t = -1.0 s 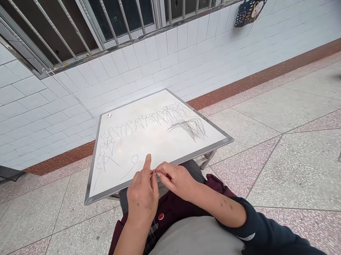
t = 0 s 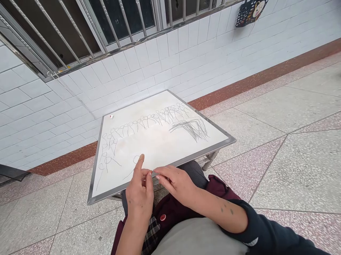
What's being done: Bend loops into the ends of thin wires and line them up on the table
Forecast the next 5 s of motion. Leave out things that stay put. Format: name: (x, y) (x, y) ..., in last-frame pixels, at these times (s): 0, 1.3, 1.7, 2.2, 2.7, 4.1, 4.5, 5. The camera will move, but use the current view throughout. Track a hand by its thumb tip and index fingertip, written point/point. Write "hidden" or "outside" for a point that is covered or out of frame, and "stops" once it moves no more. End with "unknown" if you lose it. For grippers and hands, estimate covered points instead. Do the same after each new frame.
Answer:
thin bent wire: (153, 173) (151, 175) (152, 176) (150, 176) (151, 176) (151, 178) (167, 188) (167, 179)
left hand: (150, 172)/(141, 157) (149, 172)/(143, 161) (149, 173)/(144, 161) (148, 173)/(143, 161) (148, 174)/(143, 162) (139, 171)/(132, 157) (145, 166)/(138, 152) (139, 170)/(135, 156)
right hand: (159, 176)/(153, 174) (159, 179)/(151, 174) (159, 177)/(151, 178) (161, 179)/(151, 178) (160, 179)/(150, 177) (154, 177)/(149, 169) (153, 170)/(147, 171) (160, 167)/(157, 167)

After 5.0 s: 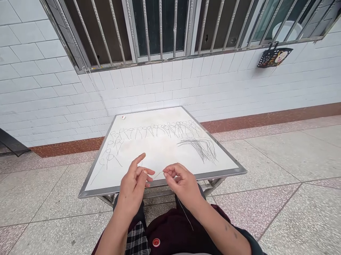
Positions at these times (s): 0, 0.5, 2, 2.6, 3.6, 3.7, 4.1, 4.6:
thin bent wire: (173, 188) (170, 197) (173, 205) (174, 207) (171, 208) (170, 209) stops
left hand: (148, 170)/(145, 155) (155, 180)/(154, 161) (157, 182)/(155, 161) (157, 185)/(158, 164) (155, 185)/(153, 165) (154, 185)/(154, 164) (154, 186)/(159, 167) (157, 188)/(163, 170)
right hand: (167, 174)/(164, 174) (165, 180)/(161, 180) (165, 180)/(162, 181) (166, 182)/(163, 183) (163, 183)/(160, 185) (162, 183)/(160, 185) (162, 184)/(161, 187) (164, 184)/(162, 188)

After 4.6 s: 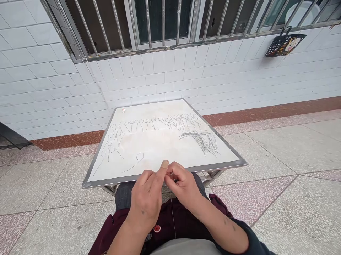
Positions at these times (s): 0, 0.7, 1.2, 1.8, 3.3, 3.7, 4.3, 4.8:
thin bent wire: (171, 199) (163, 180) (162, 179) (186, 167) hidden hidden hidden (148, 165)
left hand: (159, 179)/(166, 162) (158, 178)/(150, 157) (157, 178)/(151, 158) (135, 174)/(128, 162) (153, 191)/(152, 188) (152, 194)/(151, 191) (142, 192)/(142, 185) (143, 165)/(139, 155)
right hand: (166, 175)/(164, 179) (166, 178)/(161, 179) (166, 177)/(162, 179) (186, 155)/(185, 156) (172, 144)/(168, 145) (151, 157)/(147, 158) (146, 162)/(144, 163) (148, 160)/(148, 157)

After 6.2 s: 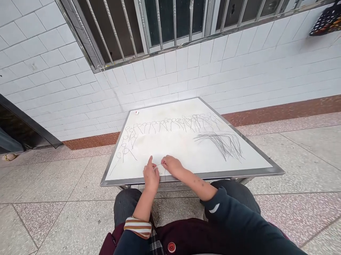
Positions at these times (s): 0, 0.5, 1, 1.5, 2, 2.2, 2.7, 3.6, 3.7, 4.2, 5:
thin bent wire: (165, 174) (164, 175) hidden hidden hidden hidden (168, 157) (174, 152) (176, 153) (180, 152) (181, 146)
thin wire with a loop: (158, 166) (158, 170) (160, 172) (161, 174) (161, 172) (161, 170) (158, 144) (162, 143) (161, 144) hidden hidden
left hand: (155, 169)/(152, 156) (156, 172)/(153, 161) (164, 181)/(162, 168) (162, 181)/(160, 169) (159, 178)/(159, 168) (159, 174)/(158, 166) (158, 149)/(153, 142) (161, 146)/(158, 140) (161, 147)/(159, 140) (165, 154)/(165, 146) (158, 151)/(158, 145)
right hand: (163, 163)/(162, 164) (162, 168)/(161, 167) (163, 169)/(161, 169) (166, 172)/(163, 170) (164, 172)/(162, 170) (163, 167)/(161, 167) (162, 143)/(161, 145) (167, 140)/(166, 144) (166, 141)/(165, 145) (169, 148)/(169, 151) (174, 143)/(174, 146)

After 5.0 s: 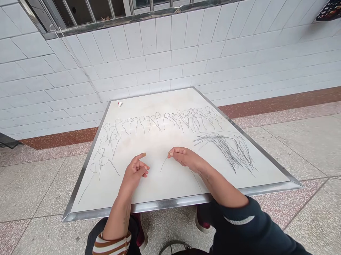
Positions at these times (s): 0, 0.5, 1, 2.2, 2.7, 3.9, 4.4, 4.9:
thin bent wire: (181, 157) (181, 178) (180, 174) (176, 177) (172, 178) (164, 182) (165, 180) (166, 180)
left hand: (149, 167)/(148, 155) (159, 168)/(158, 156) (157, 173)/(159, 159) (154, 166)/(152, 154) (154, 166)/(152, 153) (151, 162)/(147, 150) (150, 162)/(146, 151) (148, 161)/(145, 150)
right hand: (171, 153)/(170, 157) (162, 165)/(161, 169) (164, 168)/(162, 173) (163, 159)/(161, 165) (161, 162)/(160, 168) (159, 165)/(154, 165) (157, 167)/(155, 169) (157, 169)/(154, 171)

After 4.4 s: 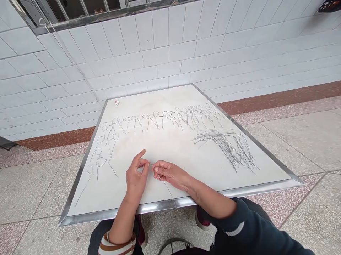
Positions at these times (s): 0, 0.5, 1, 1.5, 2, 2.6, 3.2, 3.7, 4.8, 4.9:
thin bent wire: (164, 182) (165, 182) (165, 182) (166, 184) (166, 181) (164, 168) (167, 180) (158, 168) (151, 164) (150, 164)
left hand: (148, 163)/(144, 152) (146, 162)/(143, 151) (144, 162)/(141, 150) (137, 162)/(137, 151) (140, 162)/(142, 151) (133, 159)/(129, 151) (152, 164)/(148, 153) (150, 162)/(144, 153) (146, 160)/(138, 151) (144, 160)/(136, 151)
right hand: (155, 168)/(153, 170) (155, 171)/(153, 173) (155, 172)/(151, 174) (154, 175)/(152, 179) (155, 172)/(153, 170) (159, 161)/(156, 165) (155, 166)/(153, 172) (156, 167)/(155, 168) stops

